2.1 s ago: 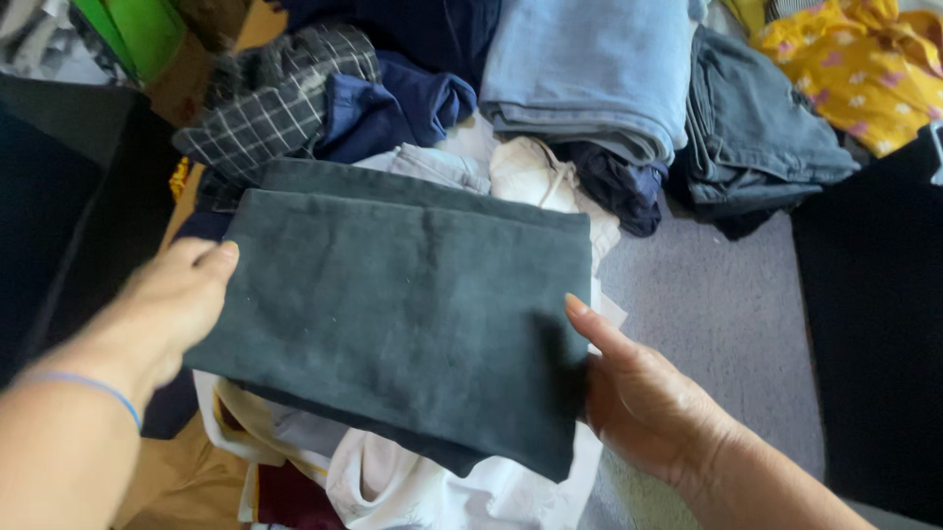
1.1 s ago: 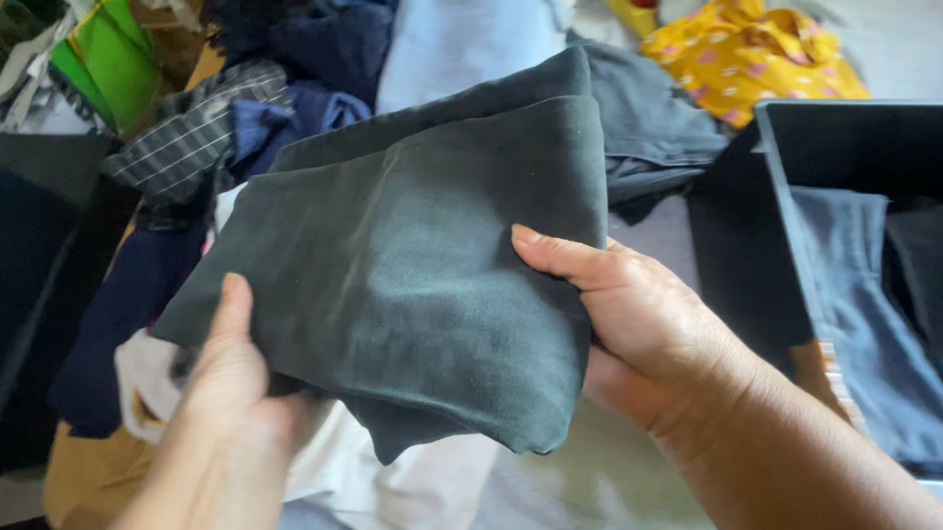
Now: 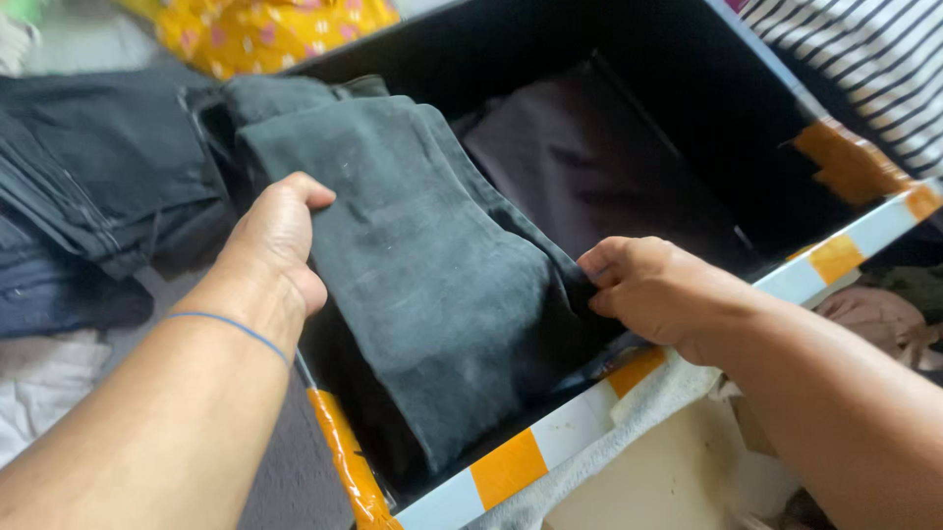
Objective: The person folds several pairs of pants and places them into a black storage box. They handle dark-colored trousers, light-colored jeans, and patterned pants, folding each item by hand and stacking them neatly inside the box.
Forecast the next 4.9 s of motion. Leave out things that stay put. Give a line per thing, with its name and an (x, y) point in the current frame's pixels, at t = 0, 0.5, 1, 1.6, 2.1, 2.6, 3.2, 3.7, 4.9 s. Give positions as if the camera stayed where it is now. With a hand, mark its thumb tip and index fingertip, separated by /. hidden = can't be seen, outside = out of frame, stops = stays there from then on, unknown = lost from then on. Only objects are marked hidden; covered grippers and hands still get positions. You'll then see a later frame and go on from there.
dark green folded trousers: (420, 272) (427, 244) (420, 254) (411, 226) (462, 265) stops
cream patterned drawstring pants: (44, 390) (44, 390) (44, 390) (44, 390) (43, 507) (42, 489) outside outside outside
left hand: (329, 187)/(335, 191) (398, 195)/(337, 128) (415, 229)/(358, 142) (393, 195)/(341, 125) outside outside outside outside unknown
right hand: (592, 299)/(581, 278) (485, 364)/(427, 264) (503, 373)/(420, 309) (493, 350)/(415, 286) (278, 247)/(256, 229) (104, 432)/(89, 399) outside outside outside

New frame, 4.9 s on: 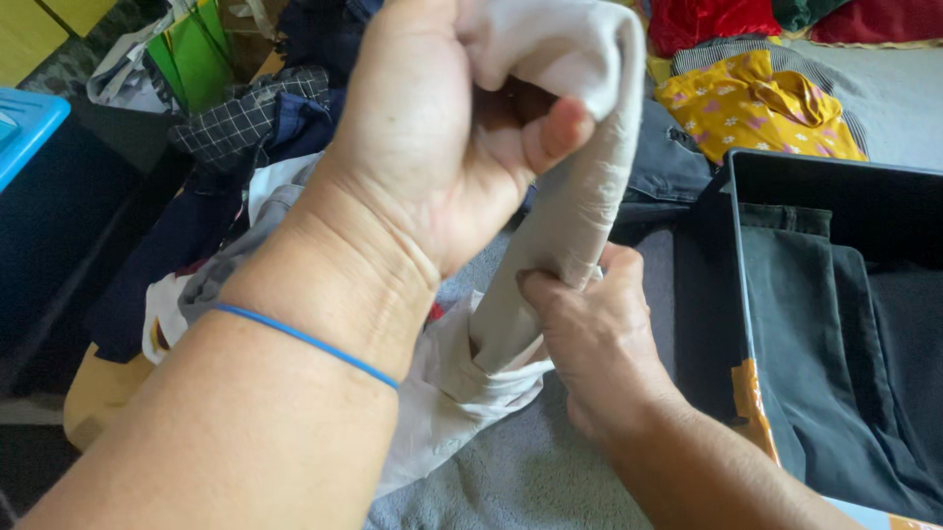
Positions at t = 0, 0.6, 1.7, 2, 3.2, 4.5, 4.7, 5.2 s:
cream patterned drawstring pants: (530, 265) (469, 301) (394, 303) (395, 306) (416, 294) (405, 317) (441, 317) (479, 320)
left hand: outside (252, 157)/(317, 147) (225, 278)/(225, 287) (239, 291)/(239, 295) (179, 232)/(106, 263) (651, 306)/(608, 296) (675, 251)/(704, 293) (870, 361)/(799, 308)
right hand: (519, 279)/(541, 258) (599, 286)/(591, 271) (571, 377)/(584, 356) (585, 387)/(584, 413) (622, 268)/(585, 317) (687, 347)/(646, 302) (716, 343)/(658, 308) (823, 303)/(769, 303)

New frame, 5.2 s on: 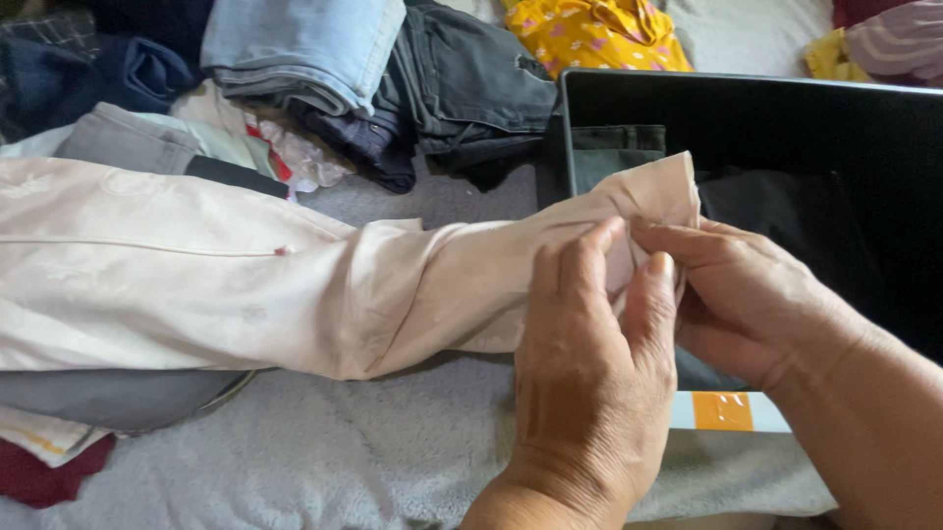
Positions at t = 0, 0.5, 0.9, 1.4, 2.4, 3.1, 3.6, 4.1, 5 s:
cream patterned drawstring pants: (317, 287) (412, 309) (347, 293) (312, 273) (402, 287) (444, 275) (327, 272) (379, 290) (295, 270)
left hand: (655, 262)/(606, 224) (410, 254)/(352, 263) (474, 156)/(449, 163) (560, 117)/(537, 87) (636, 128)/(608, 183) (622, 173)/(636, 185) (642, 168)/(649, 86) (667, 248)/(622, 216) (590, 127)/(618, 159)
right hand: (650, 220)/(612, 228) (682, 232)/(643, 237) (636, 285)/(620, 299) (583, 234)/(585, 229) (605, 189)/(577, 165) (625, 207)/(639, 152) (700, 208)/(671, 207) (736, 191)/(694, 208) (607, 265)/(597, 310)

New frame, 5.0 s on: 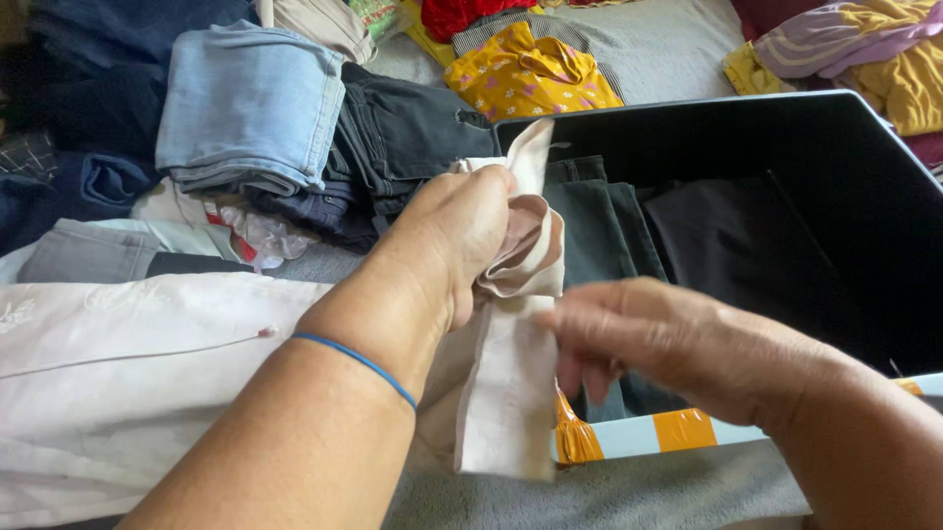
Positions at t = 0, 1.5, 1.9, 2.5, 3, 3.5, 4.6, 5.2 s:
cream patterned drawstring pants: (243, 368) (175, 373) (173, 368) (268, 377) (303, 390) (352, 358) (422, 328) (201, 379)
left hand: (512, 182)/(544, 204) (242, 236)/(259, 234) (257, 260)/(274, 253) (446, 260)/(457, 263) (540, 265)/(523, 245) (669, 356)/(543, 270) (132, 414)/(158, 459) (348, 272)/(418, 273)
right hand: (546, 311)/(552, 349) (455, 411)/(489, 369) (493, 319)/(506, 318) (568, 233)/(535, 222) (588, 226)/(525, 237) (663, 212)/(636, 218) (772, 168)/(717, 154) (419, 321)/(388, 303)

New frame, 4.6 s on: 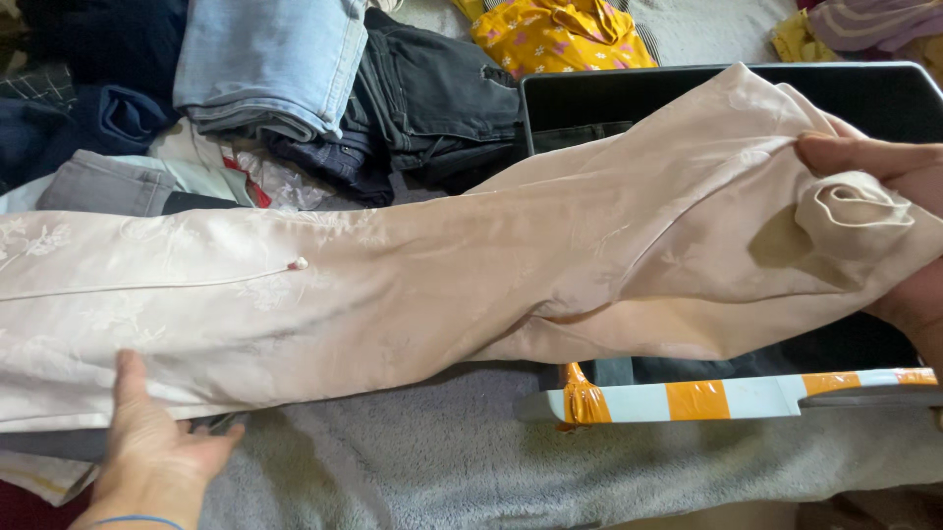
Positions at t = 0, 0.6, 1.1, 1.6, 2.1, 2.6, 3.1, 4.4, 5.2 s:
cream patterned drawstring pants: (427, 287) (206, 313) (155, 308) (162, 317) (216, 328) (259, 319) (249, 331) (435, 318) (482, 315)
left hand: (140, 351)/(163, 398) (356, 216)/(427, 228) (241, 248)/(264, 253) (216, 252)/(218, 253) (232, 285)/(225, 295) (336, 309)/(312, 287) (332, 317)/(320, 311) (668, 353)/(624, 280) (738, 225)/(725, 205)
right hand: (804, 142)/(747, 127) (424, 275)/(395, 256) (492, 339)/(484, 326) (455, 321)/(480, 324) (469, 304)/(490, 308) (516, 266)/(528, 277) (480, 314)/(503, 284) (838, 230)/(797, 224) (834, 204)/(770, 188)

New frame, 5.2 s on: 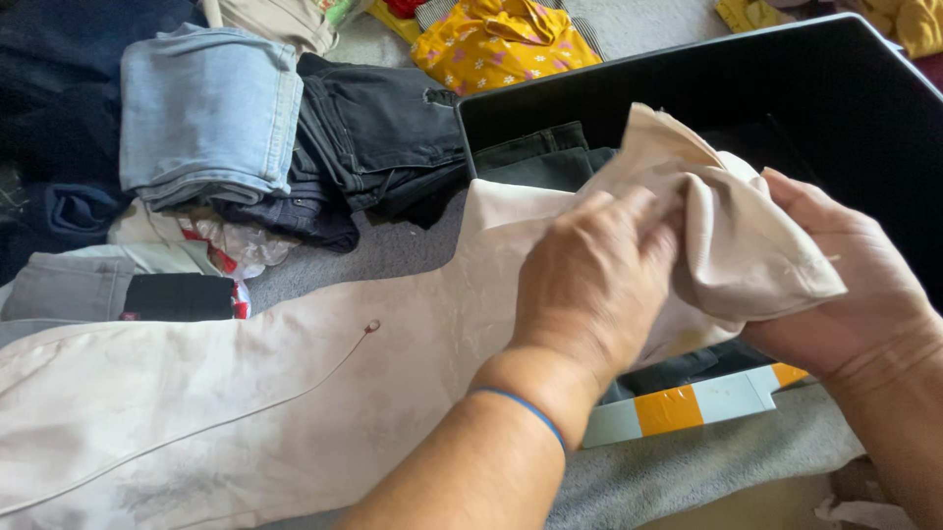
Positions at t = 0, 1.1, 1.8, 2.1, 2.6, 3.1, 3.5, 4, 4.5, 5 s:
cream patterned drawstring pants: (427, 353) (418, 335) (579, 326) (605, 304) (564, 315) (554, 323) (556, 324) (558, 314) (550, 296) (551, 303)
left hand: (668, 218)/(656, 196) (704, 194)/(601, 126) (821, 185)/(857, 177) (690, 166)/(703, 158) (667, 203)/(656, 229) (673, 209)/(664, 220) (678, 205)/(677, 261) (666, 146)/(678, 176) (659, 111)/(658, 149) (668, 109)/(639, 154)
right hand: (772, 174)/(703, 168) (758, 198)/(682, 189) (758, 207)/(706, 196) (766, 216)/(717, 194) (742, 217)/(684, 197) (712, 245)/(672, 241) (707, 263)/(666, 263) (719, 262)/(714, 248) (673, 296)/(684, 264) (693, 277)/(687, 307)

